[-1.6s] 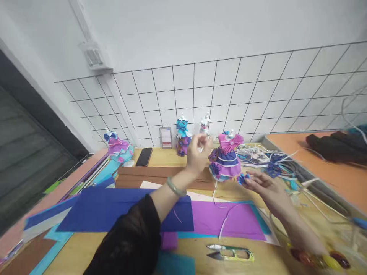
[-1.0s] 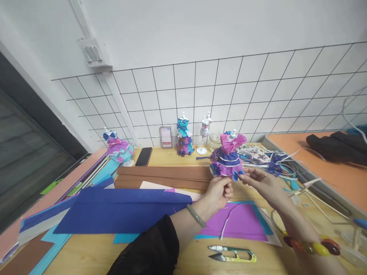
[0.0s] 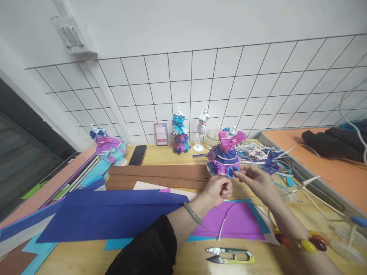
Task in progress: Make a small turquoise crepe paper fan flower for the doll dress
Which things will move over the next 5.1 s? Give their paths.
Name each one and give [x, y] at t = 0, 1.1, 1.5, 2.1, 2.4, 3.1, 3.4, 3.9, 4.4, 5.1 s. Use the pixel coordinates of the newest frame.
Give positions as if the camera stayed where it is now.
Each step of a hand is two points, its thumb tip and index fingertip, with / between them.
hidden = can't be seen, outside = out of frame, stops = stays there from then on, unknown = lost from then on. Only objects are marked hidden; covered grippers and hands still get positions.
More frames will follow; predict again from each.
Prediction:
left hand: [232, 181]/[227, 187] [231, 172]/[229, 182] [232, 174]/[231, 185] stops

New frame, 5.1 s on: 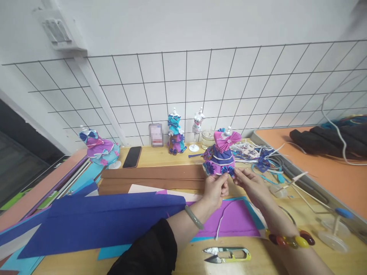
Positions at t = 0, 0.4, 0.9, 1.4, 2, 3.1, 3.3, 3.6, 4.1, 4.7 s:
pink and navy doll dress on mannequin: [221, 154] [221, 155] [222, 155] [219, 147] [189, 138] [203, 142] [206, 143] stops
left hand: [228, 174]/[226, 182] [229, 177]/[224, 181] [234, 183]/[227, 182] [253, 203]/[250, 198] [244, 195]/[245, 201] [245, 194]/[244, 199] [245, 194]/[244, 199] [244, 193]/[244, 198] [232, 177]/[234, 184] [229, 183]/[227, 186]
right hand: [236, 171]/[233, 174] [252, 162]/[249, 164] [234, 129]/[235, 127] [216, 121]/[220, 127] [185, 114]/[189, 117] [200, 119]/[203, 123] [202, 119]/[204, 121] [204, 120]/[206, 117] [258, 158]/[254, 152] [228, 218]/[220, 218]

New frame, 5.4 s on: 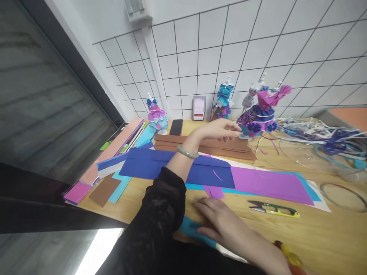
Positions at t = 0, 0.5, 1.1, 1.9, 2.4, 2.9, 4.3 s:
turquoise crepe paper strip: [194, 231] [195, 220] [225, 194] [210, 172] [235, 182] hidden [270, 173]
left hand: [242, 136]/[244, 134] [230, 119]/[233, 117] [216, 187]/[222, 181] [202, 168]/[204, 165] [216, 168]/[217, 164] [201, 163]/[199, 162] [192, 168]/[194, 161]
right hand: [200, 227]/[193, 204] [200, 211]/[200, 220] [231, 190]/[229, 193] [231, 190]/[225, 191] [252, 186]/[246, 184] unknown

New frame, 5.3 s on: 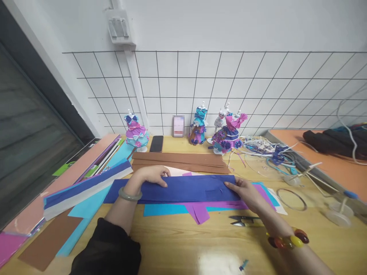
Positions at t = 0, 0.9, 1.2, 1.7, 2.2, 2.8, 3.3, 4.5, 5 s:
turquoise crepe paper strip: [267, 196] [267, 196] [267, 196] [267, 196] [221, 152] [212, 175] [184, 189] [194, 195] [195, 191]
navy crepe paper sheet: [173, 189] [185, 165] [183, 162] stops
magenta crepe paper strip: [198, 210] [198, 210] [193, 198] [199, 188] [185, 173] [184, 173] [185, 185] [190, 241] [187, 234]
left hand: [166, 187]/[169, 181] [172, 166]/[174, 160] [181, 175]/[181, 173] [200, 176]/[202, 181] [188, 167]/[190, 169] [192, 165]/[192, 166] [204, 179]/[206, 176] [206, 178]/[209, 175] [205, 178]/[207, 181]
right hand: [226, 183]/[223, 183] [212, 185]/[210, 172] [200, 200]/[195, 187] [204, 191]/[202, 183] [215, 166]/[207, 164] [220, 175]/[223, 180] [205, 170]/[204, 173] [208, 171]/[207, 174] [207, 167]/[207, 168]

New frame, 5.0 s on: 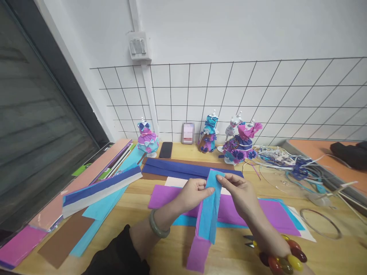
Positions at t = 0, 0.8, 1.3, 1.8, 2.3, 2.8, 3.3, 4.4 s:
turquoise crepe paper strip: [210, 206] [211, 203] [213, 202] [214, 200] [216, 202] [218, 201] [218, 202] [215, 200]
magenta crepe paper strip: [199, 251] [196, 241] [201, 242] [201, 240] [206, 244] [211, 242] [212, 244] [212, 246]
left hand: [217, 189]/[218, 192] [216, 186]/[220, 196] [225, 200]/[223, 191] [220, 191]/[223, 200] [219, 191]/[229, 202] [222, 195]/[222, 195] [220, 194]/[222, 199] [222, 201]/[222, 200]
right hand: [219, 178]/[219, 179] [221, 178]/[221, 181] [221, 177]/[223, 181] [222, 177]/[223, 179] [224, 176]/[224, 178] [223, 177]/[223, 179] [224, 176]/[227, 168] [216, 183]/[217, 173]

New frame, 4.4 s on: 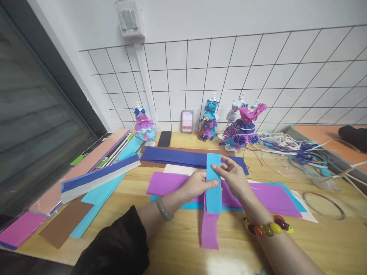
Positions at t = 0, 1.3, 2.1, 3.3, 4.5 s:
turquoise crepe paper strip: [214, 183] [196, 164] [195, 165] [198, 164] [228, 183]
magenta crepe paper strip: [210, 228] [207, 198] [207, 199] [210, 195] [194, 203]
left hand: [221, 183]/[221, 184] [201, 164]/[200, 164] [199, 162]/[200, 164] [206, 171]/[205, 172] [221, 192]/[216, 196]
right hand: [215, 166]/[216, 157] [199, 187]/[198, 178] [200, 183]/[203, 186] [240, 195]/[237, 190] [242, 171]/[238, 174]

